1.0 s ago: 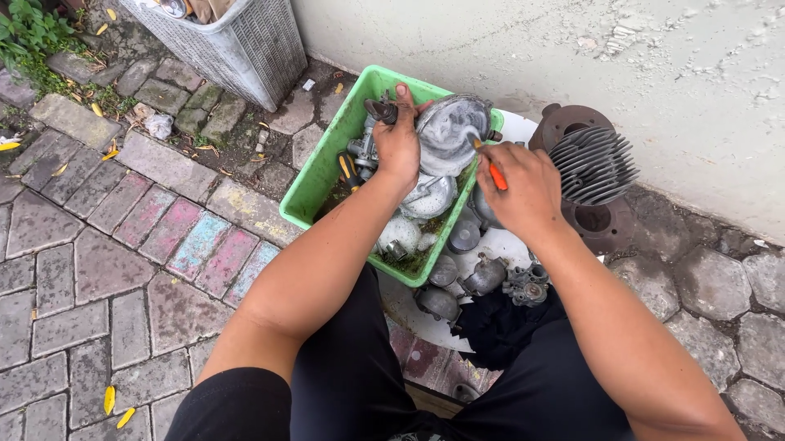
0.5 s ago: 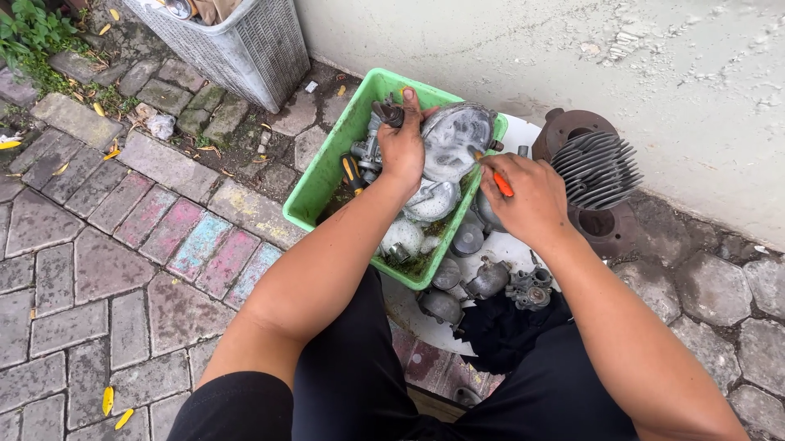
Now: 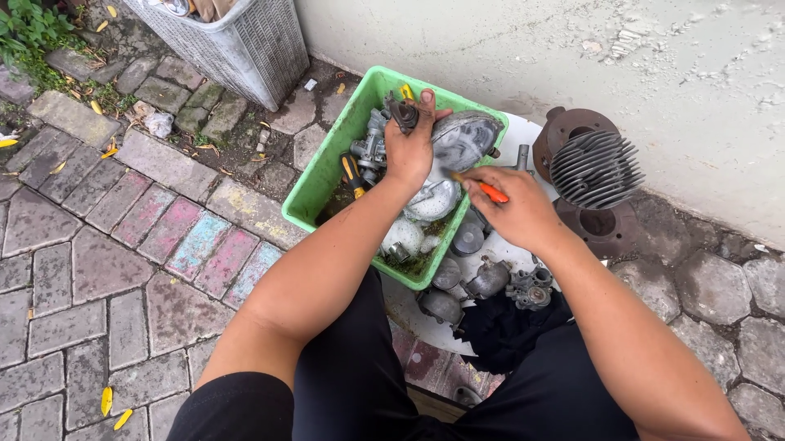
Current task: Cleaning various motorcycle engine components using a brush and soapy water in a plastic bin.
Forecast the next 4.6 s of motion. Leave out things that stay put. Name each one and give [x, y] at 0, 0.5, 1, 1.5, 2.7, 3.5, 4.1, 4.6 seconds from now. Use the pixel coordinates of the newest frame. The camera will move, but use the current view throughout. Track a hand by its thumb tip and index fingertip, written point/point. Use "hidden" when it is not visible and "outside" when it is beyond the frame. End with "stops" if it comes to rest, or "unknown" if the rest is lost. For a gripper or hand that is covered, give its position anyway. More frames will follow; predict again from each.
orange-handled brush: [481, 186] [513, 168] [485, 181] [496, 175] [483, 175] [504, 164] [493, 181] [510, 196]
soapy metal engine cover: [461, 140] [445, 132] [445, 128] [446, 130] [458, 143] [458, 143] [451, 147] [424, 183]
left hand: [435, 93]/[443, 120] [403, 83]/[419, 108] [396, 83]/[413, 99] [403, 81]/[416, 114] [431, 85]/[446, 114] [428, 91]/[439, 116] [428, 93]/[437, 117] [421, 127]/[410, 147]
right hand: [469, 185]/[461, 184] [510, 162]/[506, 165] [474, 183]/[473, 182] [486, 172]/[481, 171] [469, 171]/[460, 163] [495, 163]/[491, 155] [481, 172]/[478, 179] [509, 190]/[500, 195]

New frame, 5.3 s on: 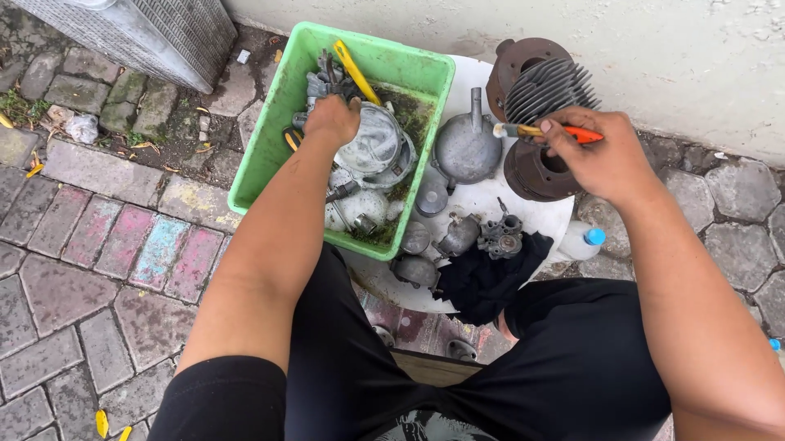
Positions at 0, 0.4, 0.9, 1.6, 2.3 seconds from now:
orange-handled brush: [546, 132] [604, 120] [628, 149] [643, 137] [480, 79]
gray domed metal cover with stem: [467, 147] [467, 147] [467, 150] [496, 168] [422, 140]
left hand: [357, 97]/[340, 115] [451, 124]/[441, 101] [476, 109]/[461, 98] [507, 133]/[493, 133] [381, 61]/[371, 59]
right hand: [543, 128]/[538, 134] [603, 110]/[592, 113] [624, 139]/[612, 128] [643, 130]/[631, 128] [475, 113]/[475, 80]

